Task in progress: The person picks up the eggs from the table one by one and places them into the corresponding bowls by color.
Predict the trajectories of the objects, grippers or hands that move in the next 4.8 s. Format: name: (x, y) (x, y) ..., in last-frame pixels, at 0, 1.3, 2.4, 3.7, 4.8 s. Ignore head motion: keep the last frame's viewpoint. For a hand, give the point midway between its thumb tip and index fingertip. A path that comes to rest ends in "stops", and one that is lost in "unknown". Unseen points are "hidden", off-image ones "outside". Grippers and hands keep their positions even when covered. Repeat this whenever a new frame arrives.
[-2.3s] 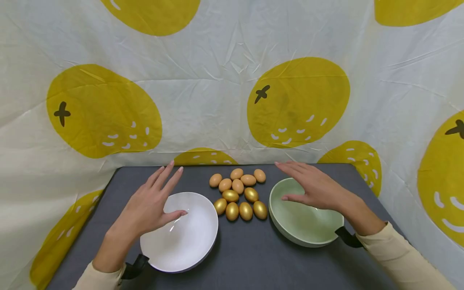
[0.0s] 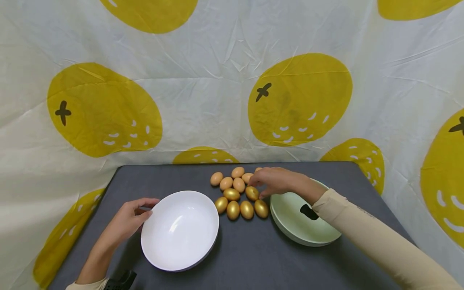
golden egg: (252, 193) (253, 196) (254, 192) (247, 178) (238, 176)
right hand: (259, 195) (257, 198) (260, 194) (252, 177) (242, 177)

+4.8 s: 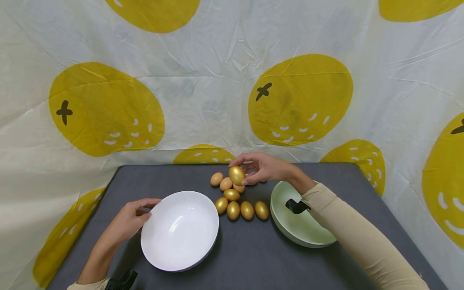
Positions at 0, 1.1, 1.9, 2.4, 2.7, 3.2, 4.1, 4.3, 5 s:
golden egg: (237, 175) (226, 188) (208, 191) (201, 199) (199, 204) (196, 214) (193, 223) (193, 225) (192, 231)
right hand: (241, 176) (225, 189) (206, 196) (200, 203) (198, 210) (195, 218) (194, 228) (194, 230) (194, 234)

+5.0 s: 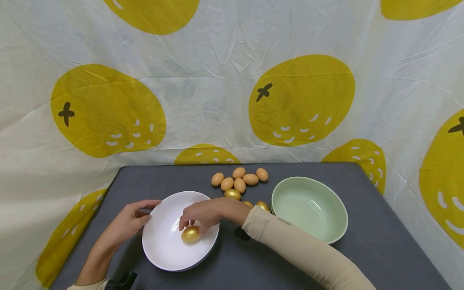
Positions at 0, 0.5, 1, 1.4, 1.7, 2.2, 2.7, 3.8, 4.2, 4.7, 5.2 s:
golden egg: (191, 234) (182, 242) stops
golden egg: (221, 206) (221, 206) (221, 206) (221, 206) (221, 206) (221, 206) (218, 202) (218, 196) (219, 191) (223, 186) (223, 187)
right hand: (194, 234) (203, 212) (219, 198) (223, 197) (222, 200) (223, 204) (222, 205) (221, 199) (223, 194) stops

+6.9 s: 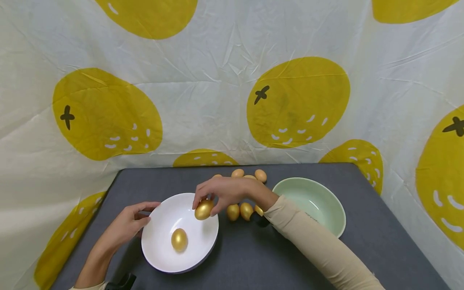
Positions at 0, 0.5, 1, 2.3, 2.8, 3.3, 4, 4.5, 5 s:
golden egg: (204, 209) (200, 214) (195, 219) (191, 226) (191, 229) (190, 231) (192, 236) stops
right hand: (206, 214) (203, 219) (199, 223) (193, 230) (194, 233) (193, 235) (197, 239) (199, 223) (211, 206)

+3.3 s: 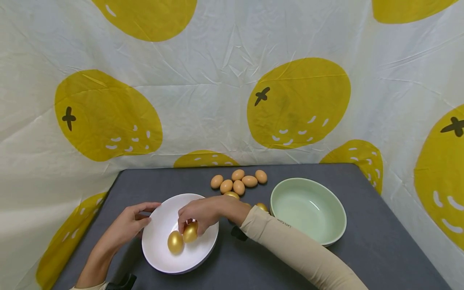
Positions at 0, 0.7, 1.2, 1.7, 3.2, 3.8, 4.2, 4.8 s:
right hand: (194, 236) (197, 240) (199, 223) (212, 207) (239, 195) (239, 196) (234, 196) (233, 195)

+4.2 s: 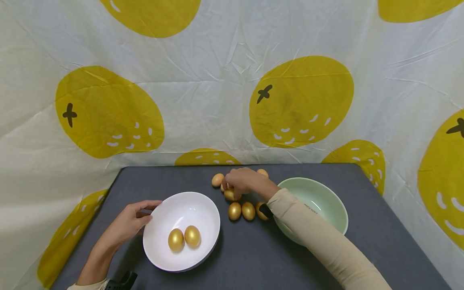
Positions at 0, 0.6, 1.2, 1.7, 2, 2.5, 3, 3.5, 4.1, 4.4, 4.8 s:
golden egg: (232, 194) (230, 191) (227, 192) (223, 193) (220, 195) (215, 200) (209, 205) (205, 211) (200, 219) (198, 223) (198, 227)
right hand: (235, 194) (235, 193) (229, 195) (225, 196) (222, 198) (217, 204) (211, 207) (207, 214) (202, 222) (201, 227) (201, 230)

